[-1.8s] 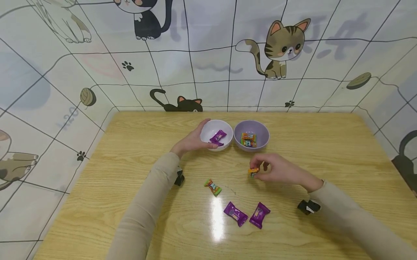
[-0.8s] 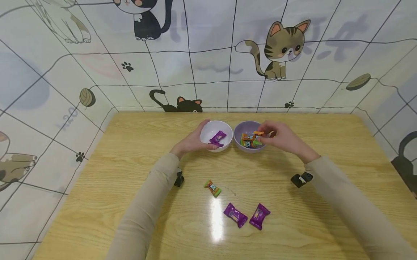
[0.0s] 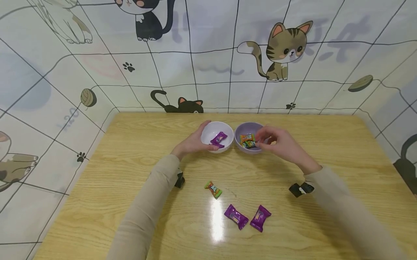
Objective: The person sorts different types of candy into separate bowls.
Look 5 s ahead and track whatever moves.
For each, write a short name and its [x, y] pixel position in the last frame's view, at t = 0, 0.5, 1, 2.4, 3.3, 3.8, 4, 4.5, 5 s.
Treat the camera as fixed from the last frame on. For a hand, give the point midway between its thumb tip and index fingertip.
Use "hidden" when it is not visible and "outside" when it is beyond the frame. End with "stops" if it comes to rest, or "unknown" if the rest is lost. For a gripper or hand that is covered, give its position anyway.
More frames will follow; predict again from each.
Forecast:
green and orange wrapped candy: [214, 190] [214, 190] [214, 190] [212, 187] [216, 175] [232, 158] [241, 149] [252, 136] [252, 142]
right hand: [258, 143] [245, 157] [234, 168] [217, 190] [220, 176] [236, 159] [244, 150] [256, 136] [264, 137]

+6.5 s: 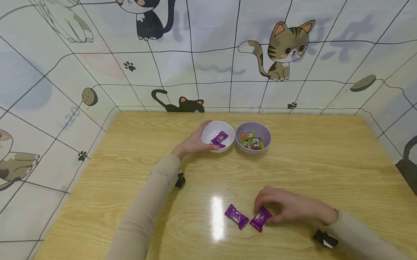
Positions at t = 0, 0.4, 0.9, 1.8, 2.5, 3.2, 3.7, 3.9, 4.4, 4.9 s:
purple wrapped candy: [261, 219] [260, 217] [257, 203] [248, 178] [239, 161] [230, 141] [226, 139] stops
right hand: [264, 219] [264, 219] [260, 204] [252, 179] [244, 162] [233, 141] [236, 140] [239, 146] [243, 174] [243, 195]

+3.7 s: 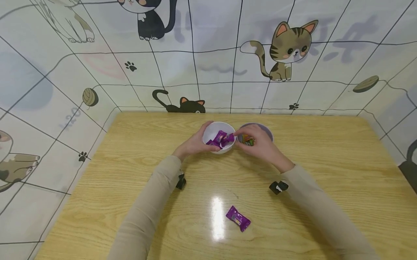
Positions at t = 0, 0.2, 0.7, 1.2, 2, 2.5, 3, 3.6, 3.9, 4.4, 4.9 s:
purple wrapped candy: [238, 218] [238, 218] [238, 218] [238, 218] [238, 217] [237, 205] [234, 194] [236, 156] [232, 144] [226, 136] [222, 136]
right hand: [238, 140] [241, 147] [245, 175] [245, 197] [238, 218] [239, 209] [236, 195] [238, 157] [234, 145] [226, 136] [222, 136]

